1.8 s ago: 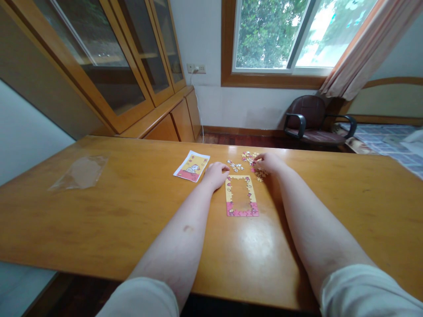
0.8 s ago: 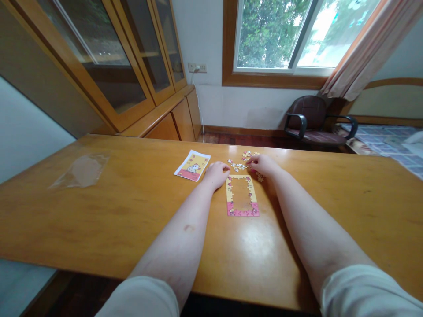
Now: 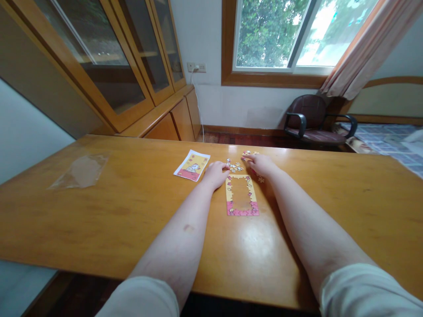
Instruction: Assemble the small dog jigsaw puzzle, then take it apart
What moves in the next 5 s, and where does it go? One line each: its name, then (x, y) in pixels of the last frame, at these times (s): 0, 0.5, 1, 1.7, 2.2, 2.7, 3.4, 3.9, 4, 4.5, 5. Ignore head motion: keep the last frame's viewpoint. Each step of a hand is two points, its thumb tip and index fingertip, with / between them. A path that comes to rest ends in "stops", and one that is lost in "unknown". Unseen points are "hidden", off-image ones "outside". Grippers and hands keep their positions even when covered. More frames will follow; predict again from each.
right hand: (248, 162)/(243, 158) (251, 161)/(246, 160) (260, 162)/(256, 161) (258, 156)/(258, 161) (253, 158)/(253, 163) (252, 156)/(252, 158) (254, 155)/(252, 160) (257, 159)/(258, 163) (257, 161)/(258, 162) (252, 160)/(251, 158) (249, 158)/(248, 156)

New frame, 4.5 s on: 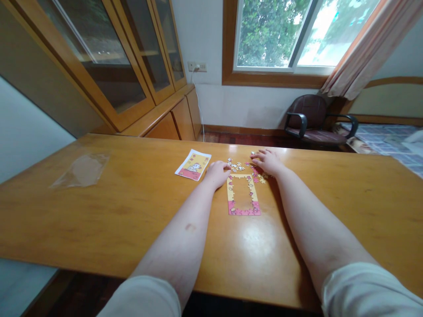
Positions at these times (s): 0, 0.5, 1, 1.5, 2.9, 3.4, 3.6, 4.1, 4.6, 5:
bunch of yellow puzzle pieces: (263, 178) (263, 178) (264, 175) (264, 172) hidden (265, 162) (265, 162) (265, 162) (264, 162) (256, 160)
right hand: (253, 160)/(252, 158) (250, 158)/(249, 156) (260, 157)/(262, 148) (261, 171)/(265, 157) (257, 160)/(255, 153) (247, 179)/(244, 164) (250, 182)/(246, 167) (261, 201)/(254, 180) (262, 174)/(269, 158) (252, 163)/(252, 154)

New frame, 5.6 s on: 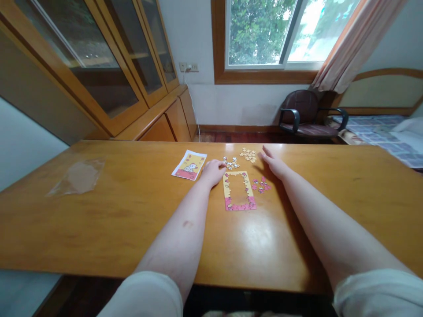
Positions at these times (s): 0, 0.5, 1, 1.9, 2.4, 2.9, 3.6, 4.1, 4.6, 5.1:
right hand: (262, 152)/(263, 143) (265, 166)/(264, 161) (267, 168)/(265, 171) (266, 168)/(265, 169) (267, 168)/(264, 168) (256, 182)/(255, 182) (258, 177)/(253, 177) stops

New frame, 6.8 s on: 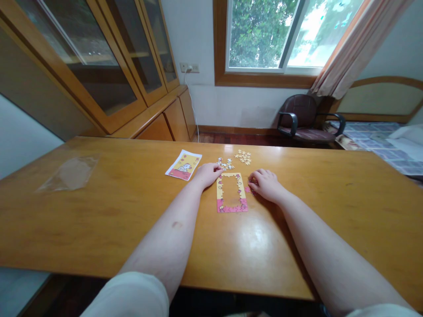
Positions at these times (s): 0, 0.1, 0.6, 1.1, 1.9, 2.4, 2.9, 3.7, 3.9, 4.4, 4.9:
pink and white puzzle piece: hidden hidden (250, 182) (248, 183) (224, 201) stops
right hand: (250, 183)/(250, 181) (250, 183)/(251, 181) (249, 183)/(251, 183) (248, 186)/(249, 183) (227, 203)/(224, 203) (224, 204)/(221, 202) (229, 201)/(228, 204) (226, 220)/(220, 196) (226, 214)/(222, 194) (258, 180)/(258, 182) (259, 186)/(260, 188)

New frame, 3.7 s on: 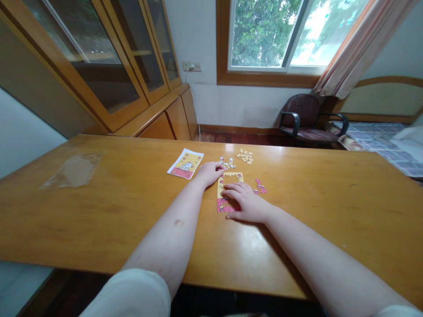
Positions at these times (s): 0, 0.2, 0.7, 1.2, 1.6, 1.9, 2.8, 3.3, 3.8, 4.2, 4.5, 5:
pink and white puzzle piece: hidden hidden (261, 186) (259, 183) (257, 184) (254, 185) (230, 197) stops
right hand: (227, 219)/(221, 195) (227, 213)/(224, 193) (260, 180)/(260, 182) (260, 186)/(261, 188) (261, 189)/(259, 188) (262, 188)/(258, 189) (233, 198)/(230, 201) (231, 200)/(228, 202) (232, 199)/(229, 202) (240, 196)/(234, 199) (261, 183)/(258, 186) (256, 193)/(254, 192)

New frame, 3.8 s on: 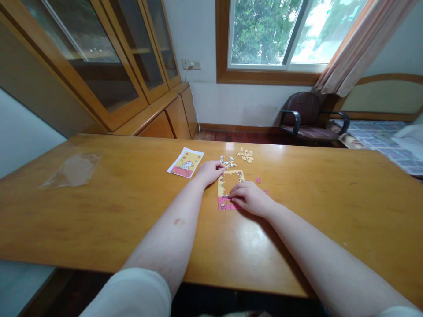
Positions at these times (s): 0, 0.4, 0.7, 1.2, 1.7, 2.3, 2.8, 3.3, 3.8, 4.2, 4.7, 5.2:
pink and white puzzle piece: hidden hidden (254, 190) (254, 189) (254, 193) (254, 195) (254, 194) (243, 191) (238, 196) stops
right hand: (233, 198)/(229, 201) (241, 195)/(234, 198) (261, 182)/(259, 185) (256, 192)/(254, 191) (257, 196)/(256, 194) (257, 198)/(255, 196) (257, 198)/(255, 196) (247, 193)/(246, 193) (240, 198)/(238, 197) stops

